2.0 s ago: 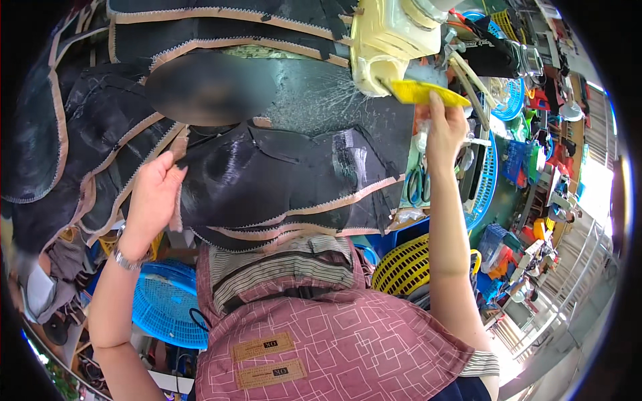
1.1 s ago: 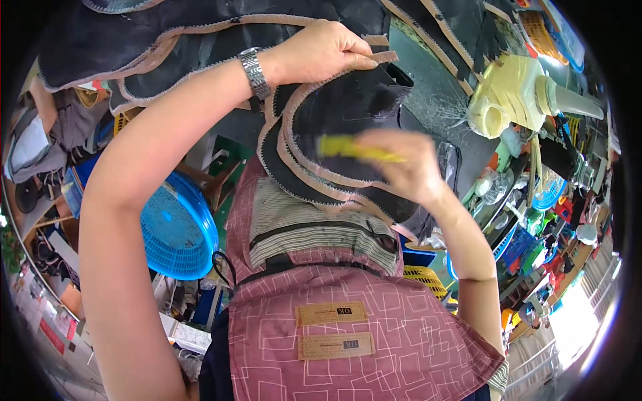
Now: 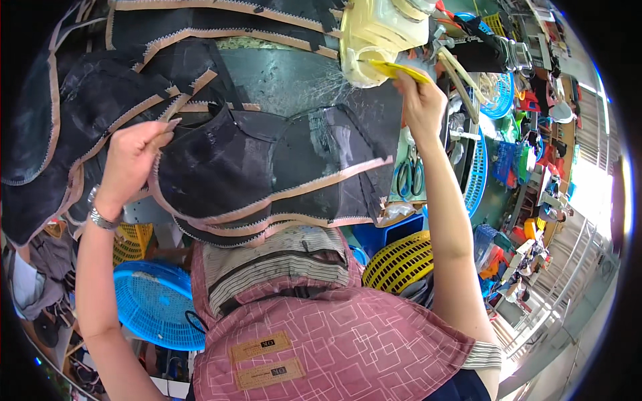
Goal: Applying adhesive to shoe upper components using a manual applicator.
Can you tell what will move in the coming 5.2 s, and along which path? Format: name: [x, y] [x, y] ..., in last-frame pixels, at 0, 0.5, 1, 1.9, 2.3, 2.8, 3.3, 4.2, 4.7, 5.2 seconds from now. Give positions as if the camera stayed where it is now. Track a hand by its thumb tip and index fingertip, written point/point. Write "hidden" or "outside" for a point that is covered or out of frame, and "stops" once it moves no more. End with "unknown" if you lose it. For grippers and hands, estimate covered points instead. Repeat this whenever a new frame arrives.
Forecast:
yellow glue brush: [399, 71] [272, 112] [367, 114] [348, 94] [335, 118] [396, 125] [391, 162] [401, 70] [292, 80] [314, 195]
black shoe upper with tan trim: [261, 165] [255, 160] [272, 155] [27, 118] stops
black shoe upper with tan trim: [311, 206] [311, 206] [311, 206] [311, 206] [265, 179] [295, 146] [294, 147] [318, 146] [275, 154] [279, 155]
left hand: [170, 137]/[173, 126] [176, 122]/[176, 116] [150, 126]/[156, 119] unknown
right hand: [404, 82]/[402, 76] [268, 130]/[269, 122] [369, 99]/[364, 103] [358, 101]/[354, 87] [355, 114]/[348, 112] [401, 121]/[400, 118] [384, 145]/[387, 149] [404, 81]/[401, 80] [283, 81]/[287, 85] [310, 183]/[323, 183]

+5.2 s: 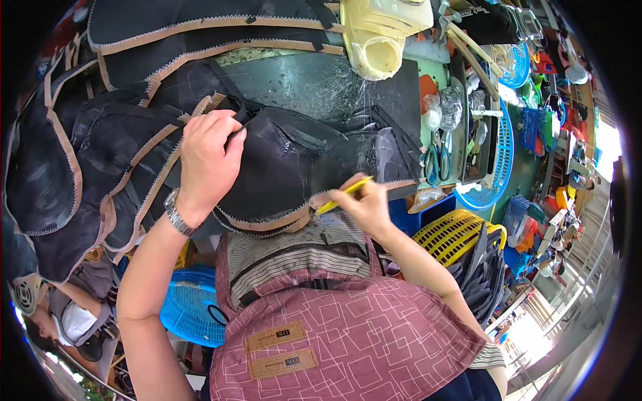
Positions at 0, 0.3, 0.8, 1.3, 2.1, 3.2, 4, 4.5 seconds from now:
yellow glue brush: [342, 195] [420, 60] [298, 162] [271, 201] [424, 66] [351, 161] [416, 58] [424, 109]
black shoe upper with tan trim: [301, 165] [307, 168] [308, 163] [302, 157] [307, 161] [302, 154] [95, 198] [92, 206]
left hand: [239, 134]/[234, 131] [233, 137]/[230, 132] [248, 121]/[234, 130] [247, 120]/[228, 129] [246, 122]/[244, 116] [245, 127]/[242, 126] [46, 258]/[44, 258] [334, 193]/[345, 169]
right hand: [336, 184]/[350, 182] [421, 64]/[416, 66] [326, 150]/[317, 145] [280, 191]/[270, 183] [426, 61]/[420, 61] [360, 170]/[351, 165] [422, 59]/[418, 58] [434, 95]/[421, 96]

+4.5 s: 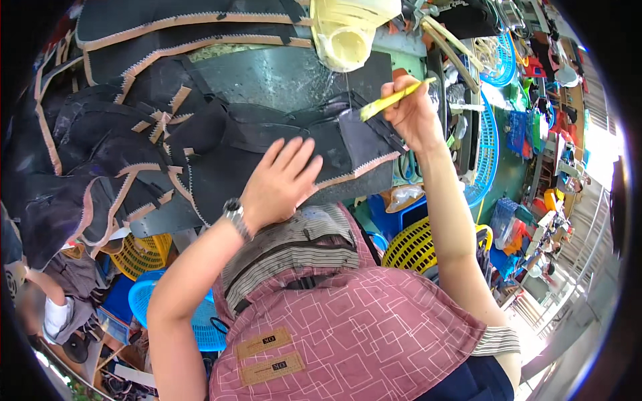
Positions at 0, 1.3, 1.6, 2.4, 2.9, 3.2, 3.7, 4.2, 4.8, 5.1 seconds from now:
yellow glue brush: [394, 98] [366, 42] [373, 54] [221, 184] [365, 87] [394, 44] [224, 193] [255, 132] [427, 97] [392, 87]
black shoe upper with tan trim: [286, 160] [285, 156] [272, 163] [261, 167] [263, 166] [265, 168] [267, 173] [268, 172] [194, 181] hidden
left hand: [300, 187]/[311, 162] [313, 165]/[319, 135] [219, 148]/[209, 128] [223, 127]/[217, 127] [213, 138]/[209, 135] [226, 128]/[220, 128] [233, 124]/[231, 119] [230, 122]/[226, 124] [119, 169]/[116, 159] unknown
right hand: [405, 84]/[391, 86] [378, 47]/[375, 46] [388, 57]/[383, 57] [238, 185]/[227, 177] [368, 91]/[363, 90] [396, 45]/[393, 45] [236, 190]/[229, 186] [271, 139]/[263, 135] [430, 100]/[423, 91] [404, 87]/[397, 79]

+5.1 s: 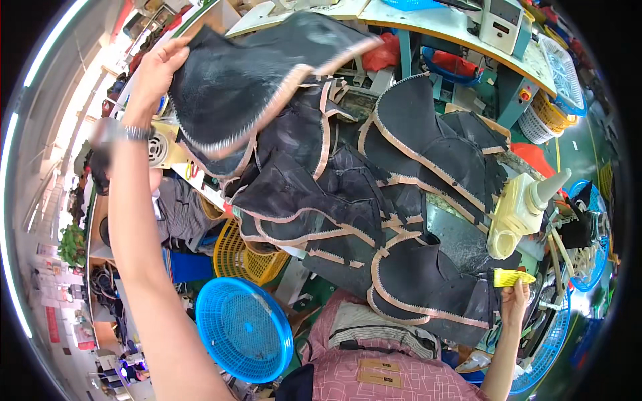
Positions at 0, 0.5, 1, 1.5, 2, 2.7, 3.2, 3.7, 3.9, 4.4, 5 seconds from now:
yellow glue brush: [513, 278] [515, 280] [520, 251] [489, 286] [494, 296] [522, 254] [452, 262] [507, 283] [517, 252] [433, 293] [415, 297]
black shoe upper with tan trim: [256, 80] [220, 97] hidden hidden hidden hidden hidden hidden hidden hidden hidden
black shoe upper with tan trim: [431, 281] [431, 281] [434, 288] [425, 286] [430, 285] [447, 286] [431, 285] [437, 290] [436, 292] [434, 292] [424, 289]
left hand: [189, 52]/[196, 44] [283, 103]/[275, 74] [424, 326]/[445, 307] [434, 312]/[451, 298] [433, 309]/[447, 294] [424, 257]/[427, 244] [413, 248]/[416, 244] [415, 258]/[416, 256] [412, 265]/[403, 264] [425, 256]/[418, 260] [427, 252]/[422, 252]
right hand: [519, 280]/[518, 273] [520, 284]/[520, 274] [523, 251]/[521, 250] [483, 284]/[489, 288] [484, 303]/[488, 303] [524, 252]/[520, 251] [454, 255]/[457, 257] [511, 285]/[509, 283] [516, 256]/[515, 256] [443, 299]/[443, 292] [418, 296]/[415, 291]

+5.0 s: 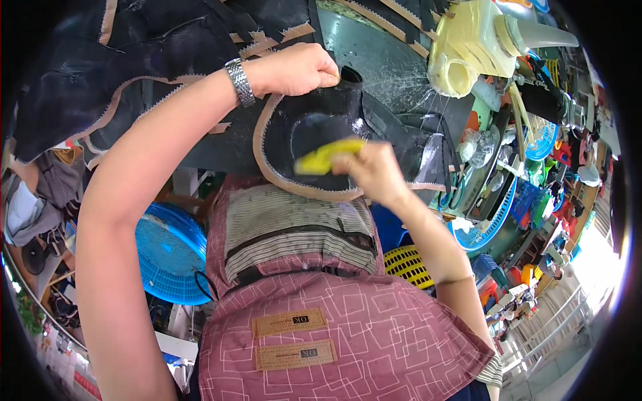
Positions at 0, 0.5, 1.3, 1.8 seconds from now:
yellow glue brush: [329, 156] [359, 179] [309, 114] [471, 178]
black shoe upper with tan trim: [341, 140] [343, 138] [342, 132] [339, 80]
left hand: [333, 83]/[325, 84] [333, 85]/[326, 84] [327, 66]/[324, 63] [140, 42]/[159, 20]
right hand: [333, 154]/[327, 147] [373, 163]/[362, 153] [336, 129]/[320, 114] [482, 178]/[467, 161]

